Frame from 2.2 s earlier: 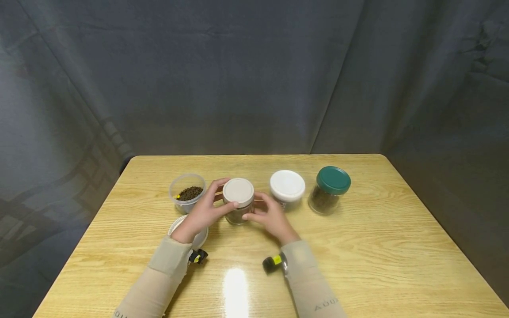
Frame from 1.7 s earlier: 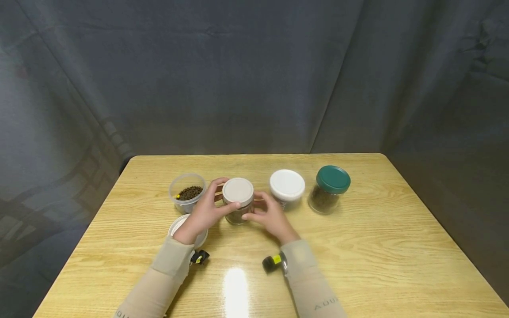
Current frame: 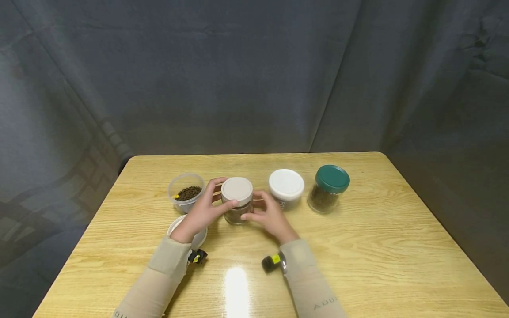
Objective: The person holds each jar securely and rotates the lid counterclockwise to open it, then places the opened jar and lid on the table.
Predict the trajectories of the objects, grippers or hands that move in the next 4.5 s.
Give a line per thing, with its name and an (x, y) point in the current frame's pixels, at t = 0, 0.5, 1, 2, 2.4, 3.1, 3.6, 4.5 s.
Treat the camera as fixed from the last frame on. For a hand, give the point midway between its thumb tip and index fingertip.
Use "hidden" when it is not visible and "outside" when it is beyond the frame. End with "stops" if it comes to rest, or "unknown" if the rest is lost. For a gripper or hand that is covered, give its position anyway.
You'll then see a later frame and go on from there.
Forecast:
clear glass jar of beans: (237, 210) (237, 210) (237, 211) (237, 211) (237, 209) (236, 204) (234, 201) (231, 175)
small beige lid: (237, 190) (237, 190) (237, 190) (238, 190) (236, 188) (224, 179) (215, 177) (229, 194)
left hand: (234, 191) (233, 191) (237, 193) (240, 203) (237, 197) (221, 183) (209, 176) (219, 183)
right hand: (247, 206) (247, 206) (247, 206) (247, 206) (247, 206) (246, 205) (244, 202) (243, 192)

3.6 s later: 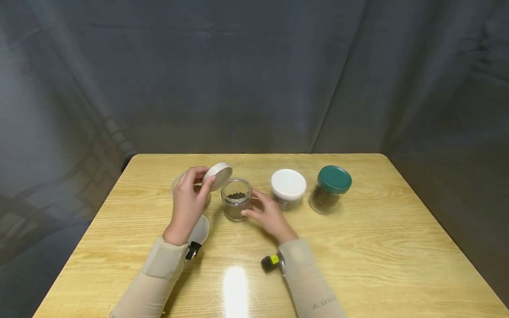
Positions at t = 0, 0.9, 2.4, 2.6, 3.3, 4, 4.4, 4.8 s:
clear glass jar of beans: (236, 201) (234, 174) (231, 188) stops
small beige lid: (218, 176) (230, 191) (232, 226) stops
left hand: (212, 175) (223, 182) (226, 225) stops
right hand: (246, 201) (245, 191) (242, 189) (242, 189) (242, 190) (243, 190) (246, 189) (251, 191)

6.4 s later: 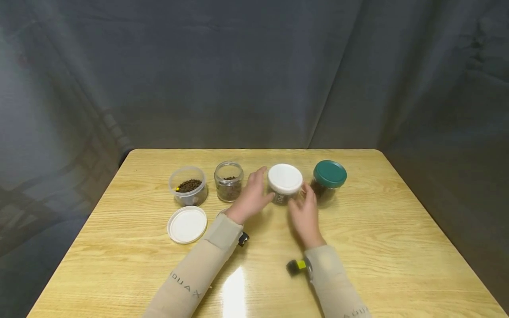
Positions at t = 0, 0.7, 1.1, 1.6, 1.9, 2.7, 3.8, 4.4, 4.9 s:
clear plastic tub of beans: (282, 198) (282, 196) (282, 197) (280, 201) (278, 204) (276, 216) stops
white plastic lid: (285, 178) (285, 178) (284, 178) (282, 182) (281, 185) (278, 197) stops
left hand: (272, 181) (277, 184) (281, 186) (280, 190) (281, 193) (271, 208) (269, 209) (271, 207) (273, 207)
right hand: (302, 191) (295, 189) (294, 191) (292, 197) (291, 200) (290, 210) (292, 210) (295, 202) (295, 202)

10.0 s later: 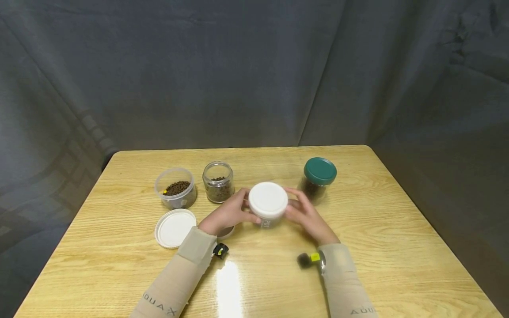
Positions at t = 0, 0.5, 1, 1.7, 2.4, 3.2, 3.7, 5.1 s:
clear plastic tub of beans: (268, 222) (268, 221) (268, 221) (268, 221) (267, 221) (267, 221) (267, 209) (266, 195)
white plastic lid: (268, 200) (268, 199) (268, 200) (268, 199) (268, 199) (268, 198) (277, 191) (299, 201)
left hand: (261, 208) (261, 208) (261, 208) (261, 208) (260, 209) (261, 208) (260, 208) (260, 197)
right hand: (288, 200) (285, 201) (285, 202) (287, 200) (275, 208) (273, 211) (285, 200) (318, 194)

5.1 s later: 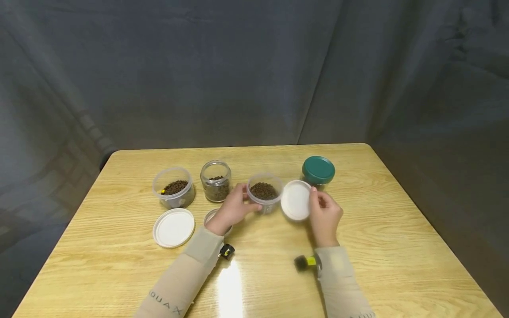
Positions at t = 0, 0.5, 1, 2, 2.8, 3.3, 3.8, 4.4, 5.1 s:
clear plastic tub of beans: (264, 194) (262, 185) stops
white plastic lid: (297, 201) (288, 211) (274, 219) (270, 226) (268, 225) (265, 221) stops
left hand: (258, 196) (255, 188) (256, 186) (256, 186) (256, 185) (256, 181) (298, 188) (307, 179) (314, 182)
right hand: (316, 193) (303, 199) (287, 204) (279, 214) (280, 214) (299, 205) (331, 193) (329, 182) (331, 187)

